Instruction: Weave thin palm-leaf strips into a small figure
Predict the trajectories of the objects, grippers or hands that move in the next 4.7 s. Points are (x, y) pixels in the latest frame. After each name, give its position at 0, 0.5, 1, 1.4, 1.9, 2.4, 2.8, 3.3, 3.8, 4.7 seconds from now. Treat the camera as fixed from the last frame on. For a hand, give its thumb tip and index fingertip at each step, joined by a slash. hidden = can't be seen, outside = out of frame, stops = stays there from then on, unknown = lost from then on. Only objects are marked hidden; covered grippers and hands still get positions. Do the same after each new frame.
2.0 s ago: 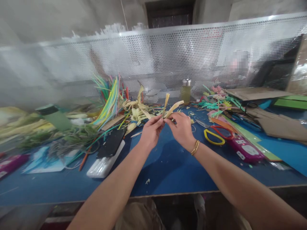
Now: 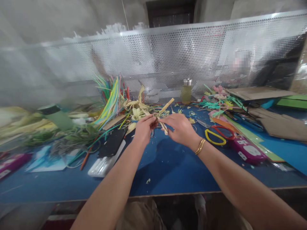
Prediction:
pale yellow woven palm-leaf strip figure: (159, 119) (161, 121) (164, 123) (164, 121) (167, 118) (164, 119) (160, 119) (161, 121) stops
left hand: (158, 118)/(157, 115) (164, 123)/(163, 120) (165, 123)/(164, 120) (164, 122)/(163, 116) (167, 122)/(165, 116) (166, 121)/(164, 116) (163, 121)/(160, 115) (163, 123)/(160, 120) (166, 122)/(162, 122) (164, 121)/(163, 122)
right hand: (165, 128)/(158, 123) (167, 123)/(162, 123) (167, 123)/(167, 126) (167, 120)/(167, 124) (168, 119)/(168, 123) (168, 119)/(170, 125) (168, 123)/(167, 119) (163, 125)/(159, 125) (166, 118)/(168, 126) (166, 122)/(163, 124)

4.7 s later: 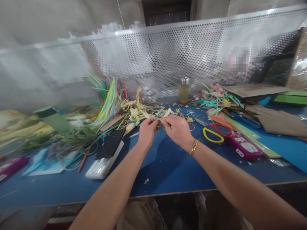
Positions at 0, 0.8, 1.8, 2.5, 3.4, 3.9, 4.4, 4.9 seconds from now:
left hand: (161, 121)/(160, 122) (162, 121)/(160, 121) (162, 119)/(162, 119) (165, 123)/(164, 120) (165, 123)/(164, 120) (166, 123)/(164, 120) stops
right hand: (163, 122)/(160, 124) (163, 122)/(167, 126) (165, 122)/(165, 123) (167, 122)/(167, 122) (168, 122)/(167, 121) (168, 122)/(166, 123) (170, 123)/(168, 120) (169, 122)/(167, 120)

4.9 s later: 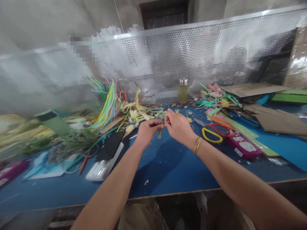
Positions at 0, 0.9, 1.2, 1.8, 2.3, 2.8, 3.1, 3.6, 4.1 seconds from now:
left hand: (166, 126)/(164, 123) (162, 122)/(162, 119) (164, 123)/(165, 119) (163, 122)/(162, 120) (164, 124)/(163, 121) (164, 125)/(164, 121) (161, 122)/(160, 119) (159, 120)/(157, 118) (163, 124)/(161, 121)

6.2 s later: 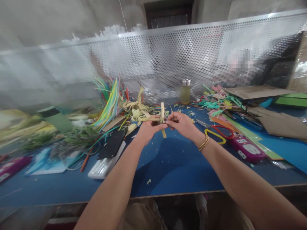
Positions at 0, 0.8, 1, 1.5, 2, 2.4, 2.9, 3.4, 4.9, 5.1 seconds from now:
pale yellow woven palm-leaf strip figure: (162, 120) (159, 118) (158, 118) (160, 119) (157, 120) (157, 120) (166, 126) (166, 128) (173, 134) (171, 134)
left hand: (167, 127)/(164, 119) (164, 122)/(162, 118) (163, 120)/(161, 115) (162, 120)/(161, 118) (160, 118)/(158, 118) (159, 118)/(158, 118) (166, 121)/(169, 125) (169, 126)/(170, 130) (174, 132)/(173, 133) (174, 131)/(171, 132)
right hand: (166, 123)/(168, 122) (169, 118)/(172, 117) (161, 125)/(169, 128) (161, 127)/(164, 133) (159, 132)/(161, 136) (158, 130)/(164, 136) (167, 116)/(170, 123) (171, 115)/(174, 121) (168, 124)/(172, 127) (168, 122)/(172, 125)

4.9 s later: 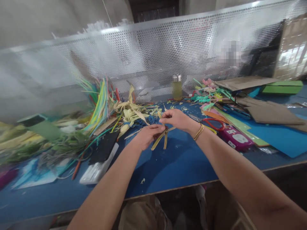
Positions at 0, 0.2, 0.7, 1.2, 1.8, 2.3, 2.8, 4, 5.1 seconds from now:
pale yellow woven palm-leaf strip figure: (165, 131) (163, 132) (164, 132) (156, 120) (157, 118) (158, 123) (158, 117) (150, 120) (148, 115)
left hand: (166, 129)/(165, 130) (165, 128)/(164, 130) (168, 132)/(163, 134) (156, 120)/(154, 119) (156, 118)/(157, 117) (161, 125)/(161, 126) (156, 121)/(159, 120) (151, 117)/(150, 118) (151, 117)/(148, 115)

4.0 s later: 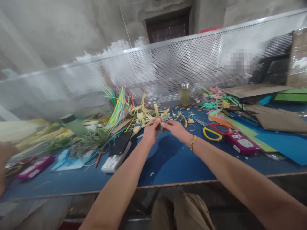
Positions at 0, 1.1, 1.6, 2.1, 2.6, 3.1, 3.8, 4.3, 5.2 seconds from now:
pale yellow woven palm-leaf strip figure: (160, 121) (158, 118) (161, 118) (164, 122) (164, 121) (166, 123) (166, 123) (166, 121) (169, 127)
left hand: (161, 120)/(160, 120) (161, 119)/(158, 118) (162, 122)/(161, 121) (168, 125)/(168, 119) (168, 124)/(166, 120) (170, 126)/(169, 120) (170, 125)/(170, 122) (168, 122)/(169, 120) (174, 127)/(172, 128)
right hand: (162, 123)/(166, 129) (169, 120)/(169, 120) (168, 120)/(166, 117) (170, 121)/(170, 124) (171, 120)/(169, 118) (172, 114)/(171, 120) (174, 115)/(177, 122) (179, 108)/(180, 116) (169, 115)/(170, 117)

